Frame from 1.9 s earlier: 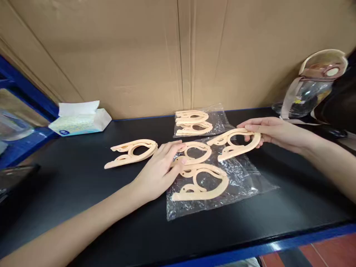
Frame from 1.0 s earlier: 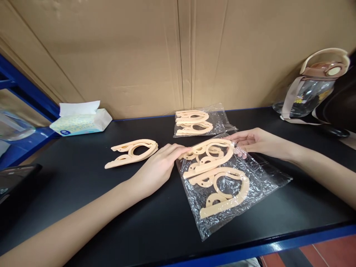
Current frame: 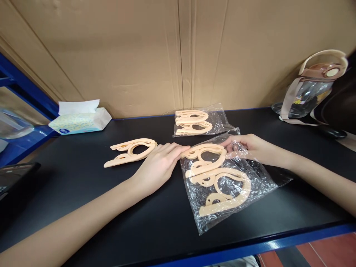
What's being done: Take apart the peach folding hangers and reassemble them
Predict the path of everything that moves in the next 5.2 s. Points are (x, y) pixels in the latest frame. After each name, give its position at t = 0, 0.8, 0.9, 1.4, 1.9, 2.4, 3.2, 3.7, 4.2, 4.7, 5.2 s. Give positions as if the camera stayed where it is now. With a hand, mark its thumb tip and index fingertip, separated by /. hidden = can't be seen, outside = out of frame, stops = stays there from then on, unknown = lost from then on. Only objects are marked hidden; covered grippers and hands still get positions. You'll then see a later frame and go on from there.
peach folding hanger: (205, 159) (200, 155) (197, 154) stops
peach folding hanger: (132, 151) (132, 151) (132, 151) (132, 151) (133, 152) (149, 163) (181, 179) (193, 171) (211, 158) (213, 156) (220, 167)
clear plastic bag with hangers: (228, 181) (222, 176) (218, 175) (218, 176) stops
left hand: (179, 154)/(190, 149) (190, 166)/(194, 153) (187, 163)/(192, 152) (168, 149)/(153, 134) (170, 149)/(156, 145) (187, 160)/(171, 148) (214, 191)/(210, 153) (207, 183)/(209, 150) (201, 180)/(196, 148) (199, 176)/(193, 146) (206, 188)/(201, 151)
right hand: (225, 156)/(219, 150) (223, 157)/(219, 155) (222, 158)/(216, 155) (229, 145)/(224, 144) (229, 140)/(227, 140) (228, 161)/(218, 155) (236, 205)/(207, 189) (228, 175)/(208, 171) (230, 145)/(225, 143) (232, 144)/(221, 140) (225, 192)/(208, 145)

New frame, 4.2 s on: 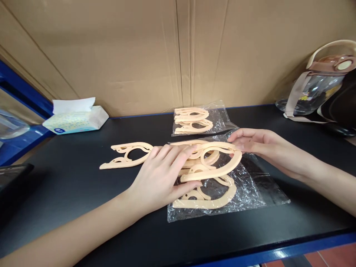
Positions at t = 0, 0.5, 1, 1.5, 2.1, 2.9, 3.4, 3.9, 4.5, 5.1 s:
peach folding hanger: (211, 161) (213, 158) (221, 170) (252, 140) (256, 152) (257, 154) (256, 158) (235, 176) (222, 173) (224, 179)
clear plastic bag with hangers: (221, 180) (221, 180) (221, 180) (221, 180) (219, 179) (217, 178) stops
left hand: (200, 182)/(195, 149) (198, 178)/(192, 147) (206, 192)/(201, 152) (195, 175)/(195, 148) (197, 176)/(195, 152) (195, 175)/(193, 153) (195, 176)/(194, 153) (196, 176)/(194, 152) (197, 174)/(195, 153) (199, 180)/(195, 152)
right hand: (232, 146)/(227, 144) (234, 145)/(222, 140) (226, 197)/(208, 145) (252, 155)/(240, 126) (258, 164)/(241, 137) (262, 167)/(239, 137) (262, 172)/(239, 140) (249, 189)/(221, 157) (235, 188)/(211, 149) (242, 199)/(211, 160)

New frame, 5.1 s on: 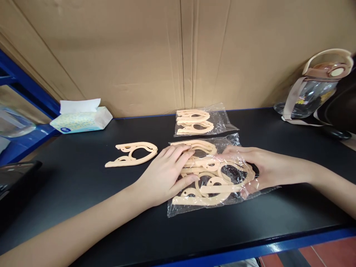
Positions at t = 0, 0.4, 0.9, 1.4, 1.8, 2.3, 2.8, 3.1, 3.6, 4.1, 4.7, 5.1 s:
peach folding hanger: (224, 176) (223, 183) (222, 181) (209, 182) (208, 182) (206, 180) (203, 177) stops
clear plastic bag with hangers: (215, 176) (218, 172) (217, 172) (217, 171) (217, 170) (217, 168) (215, 166) stops
left hand: (200, 178)/(197, 152) (208, 214)/(211, 160) (208, 209)/(208, 159) (205, 212)/(208, 158) (202, 202)/(207, 160) (202, 199)/(206, 161) (202, 198)/(205, 160) stops
right hand: (241, 196)/(212, 159) (238, 196)/(210, 161) (246, 192)/(218, 161) (233, 195)/(211, 162) (230, 198)/(208, 166) (226, 194)/(205, 161) (223, 185)/(207, 162) (224, 186)/(208, 160) (223, 185)/(209, 162) (225, 186)/(209, 162) (227, 186)/(217, 169) (226, 185)/(213, 165)

